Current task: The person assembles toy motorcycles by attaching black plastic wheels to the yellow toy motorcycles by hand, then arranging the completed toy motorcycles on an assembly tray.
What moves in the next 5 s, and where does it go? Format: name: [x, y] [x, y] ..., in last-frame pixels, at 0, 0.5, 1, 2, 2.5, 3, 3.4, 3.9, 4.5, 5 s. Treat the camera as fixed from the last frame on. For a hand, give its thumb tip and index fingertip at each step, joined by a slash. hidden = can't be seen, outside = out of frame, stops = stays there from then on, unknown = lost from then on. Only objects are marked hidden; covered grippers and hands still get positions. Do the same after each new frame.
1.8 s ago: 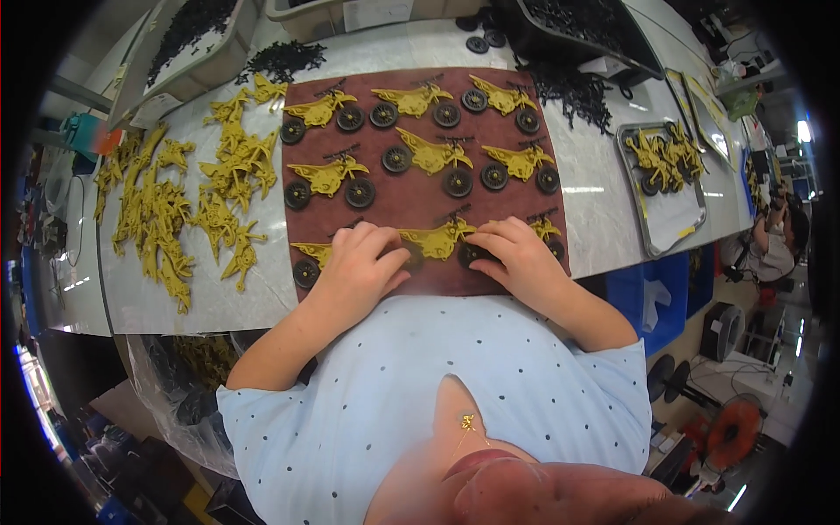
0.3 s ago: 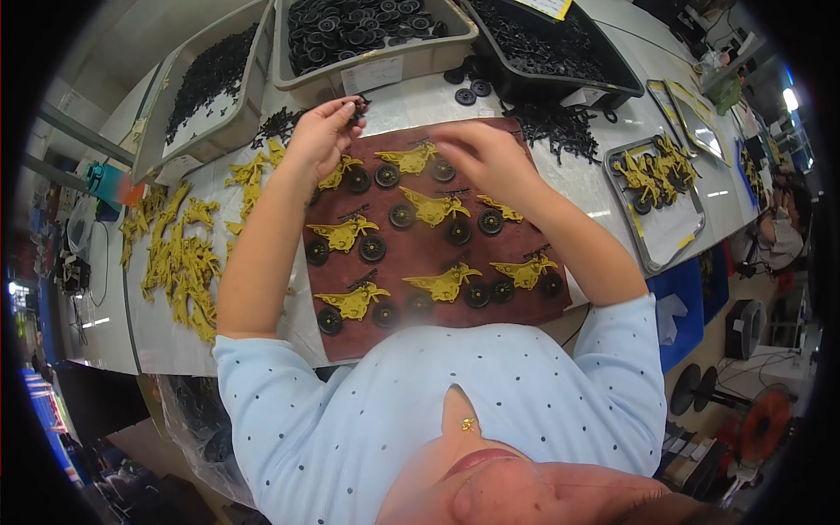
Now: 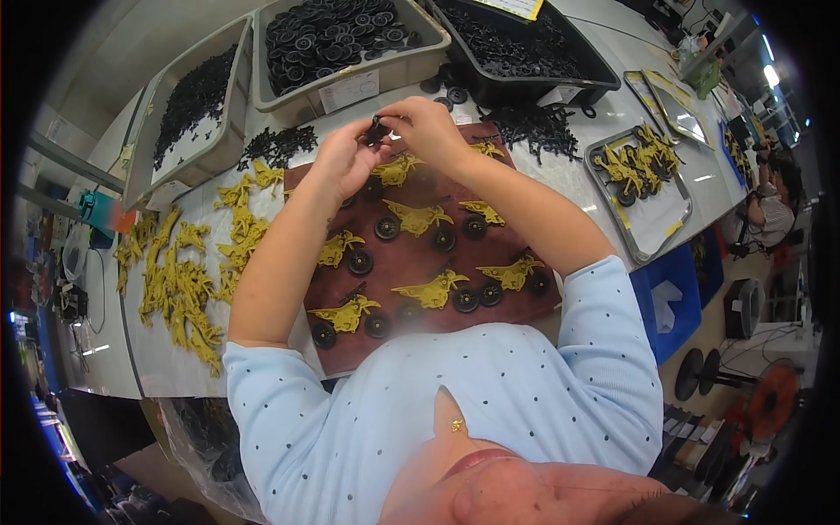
bunch of small black plastic parts: [375, 134] [402, 135] [437, 166] hidden hidden hidden hidden hidden hidden hidden
left hand: [370, 119]/[384, 119] [409, 109]/[419, 113] [467, 133]/[469, 147] [448, 155]/[464, 146] [455, 162]/[459, 159] [468, 156]/[457, 151] [464, 154]/[464, 151] stops
right hand: [386, 121]/[385, 109] [461, 117]/[453, 105] [484, 145]/[475, 138] [493, 166]/[493, 164] [482, 169]/[487, 167] [481, 165]/[488, 164] [493, 168]/[499, 173] [491, 168]/[501, 169] [484, 161]/[490, 166] [493, 164]/[504, 169]

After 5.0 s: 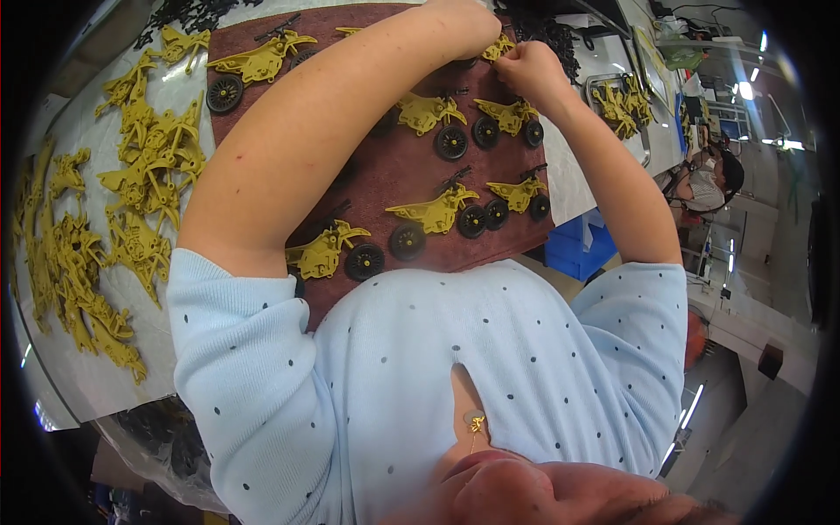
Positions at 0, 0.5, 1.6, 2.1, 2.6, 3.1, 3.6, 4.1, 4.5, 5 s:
left hand: [474, 42]/[470, 40] [479, 47]/[473, 43] [487, 43]/[488, 36] outside/[466, 14] [421, 14]/[422, 18] [358, 37]/[369, 33] [368, 38]/[364, 40] [378, 36]/[376, 36] [383, 37]/[381, 36] outside
right hand: [494, 62]/[504, 71] [504, 62]/[506, 70] [526, 37]/[516, 41] [447, 12]/[447, 6] [432, 11]/[429, 10] [411, 62]/[413, 55] [410, 59]/[419, 54] [402, 64]/[417, 67] [404, 55]/[413, 66] outside

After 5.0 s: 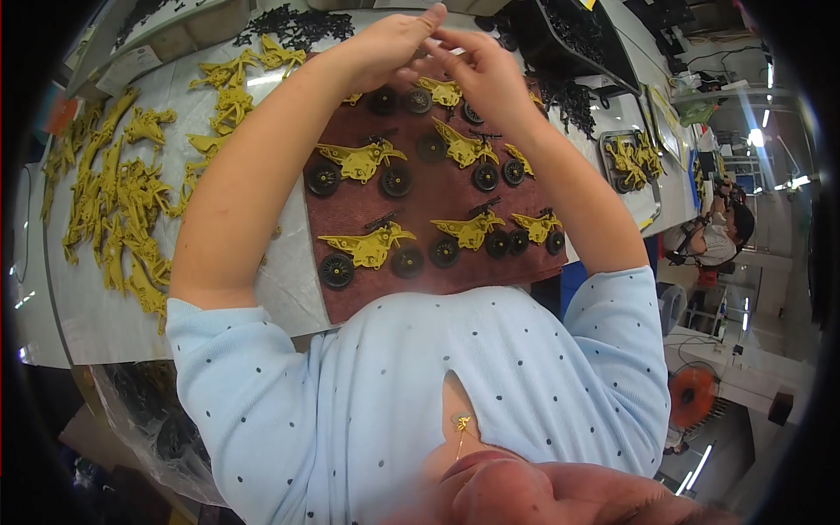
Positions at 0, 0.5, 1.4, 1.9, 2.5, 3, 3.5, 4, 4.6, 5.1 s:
bunch of small black plastic parts: hidden hidden [345, 42] hidden hidden hidden hidden [316, 145] hidden hidden
small black plastic kickstand: hidden [410, 50] [383, 69] hidden hidden hidden hidden hidden hidden hidden
small black plastic kickstand: hidden hidden hidden hidden hidden hidden [366, 64] [341, 126] [362, 151] hidden
left hand: [446, 13]/[450, 48] [411, 33]/[403, 51] [351, 27]/[362, 29] [344, 76]/[334, 69] [354, 77]/[342, 69] [353, 79]/[348, 67] [371, 39]/[356, 58] [340, 85]/[351, 117] [333, 131]/[327, 123] [351, 148]/[341, 134]
right hand: [438, 55]/[435, 40] [418, 51]/[417, 46] [397, 73]/[386, 67] [369, 97]/[372, 97] [363, 98]/[373, 96] [359, 90]/[364, 99] [370, 73]/[360, 62] [353, 125]/[358, 115] [369, 160]/[373, 155] [381, 177]/[391, 179]

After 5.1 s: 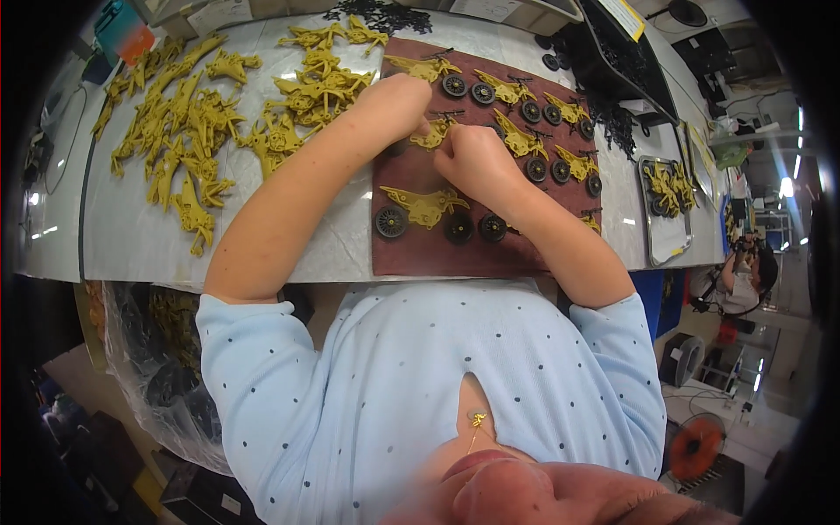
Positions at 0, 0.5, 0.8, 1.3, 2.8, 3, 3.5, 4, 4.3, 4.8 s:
small black plastic kickstand: hidden hidden hidden hidden hidden hidden hidden hidden [575, 158] [593, 162]
left hand: [418, 127]/[410, 113] [428, 123]/[417, 111] [434, 128]/[418, 112] [492, 82]/[456, 104] [503, 132]/[500, 127] [504, 135]/[501, 129] [517, 131]/[503, 120] [590, 106]/[569, 138] [593, 137]/[578, 164] [594, 173]/[580, 174]
right hand: [444, 153]/[452, 158] [447, 151]/[456, 154] [433, 151]/[449, 157] [479, 112]/[483, 127] [521, 165]/[525, 166] [521, 165]/[526, 166] [528, 155]/[530, 169] [556, 158]/[557, 148] [582, 165]/[574, 158] [598, 168]/[590, 163]

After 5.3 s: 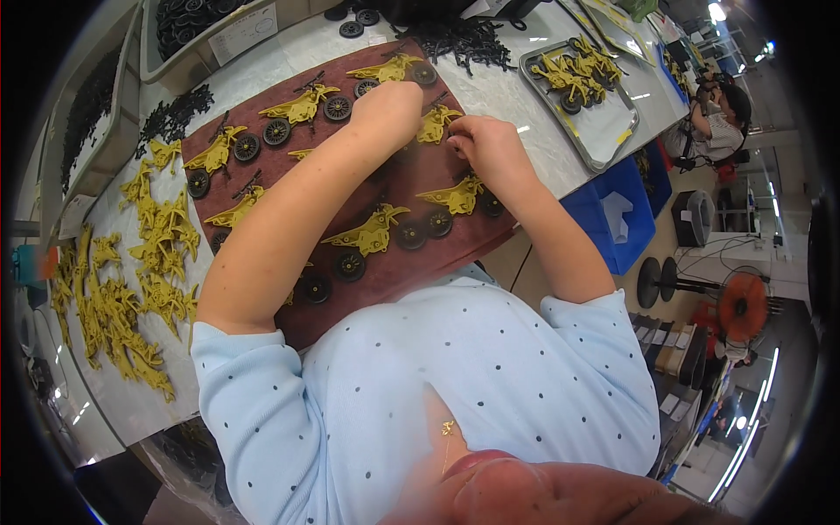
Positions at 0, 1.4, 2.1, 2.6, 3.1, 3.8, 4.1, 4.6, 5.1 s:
small black plastic kickstand: hidden hidden [467, 137] [491, 198] [488, 202] [486, 213] [481, 209] hidden hidden
left hand: [414, 122]/[407, 112] [436, 107]/[416, 101] [461, 119]/[454, 136] [439, 182]/[435, 173] [440, 192]/[432, 181] [448, 184]/[440, 175] [449, 186]/[440, 177] [448, 184]/[439, 175] [468, 128]/[463, 172]
right hand: [457, 138]/[455, 127] [460, 125]/[468, 114] [473, 144]/[463, 136] [492, 205]/[485, 182] [499, 203]/[499, 190] [485, 218]/[490, 211] [480, 215]/[486, 215] [477, 210]/[483, 206] [459, 213]/[455, 190]

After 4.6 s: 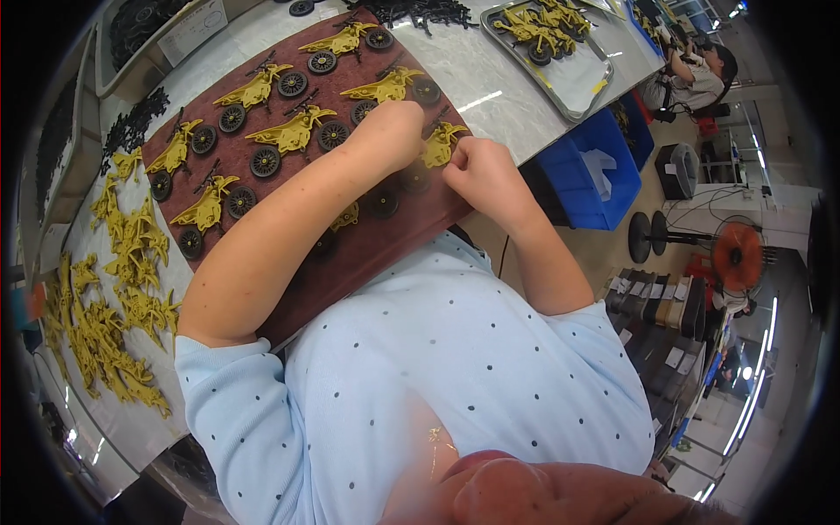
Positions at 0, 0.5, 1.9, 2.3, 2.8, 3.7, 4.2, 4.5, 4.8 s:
left hand: [417, 148]/[407, 140] [426, 77]/[429, 129] [339, 196]/[322, 191] [339, 193]/[321, 189] [342, 193]/[323, 189] [341, 197]/[330, 186] [317, 99]/[349, 130] [297, 93]/[346, 117] [256, 178]/[269, 168]
right hand: [451, 171]/[458, 166] [429, 172]/[422, 148] [365, 219]/[376, 211] [374, 221]/[384, 218] [368, 219]/[380, 213] [378, 225]/[387, 220] [362, 187]/[360, 154] [344, 181]/[341, 152] [335, 192]/[335, 178]

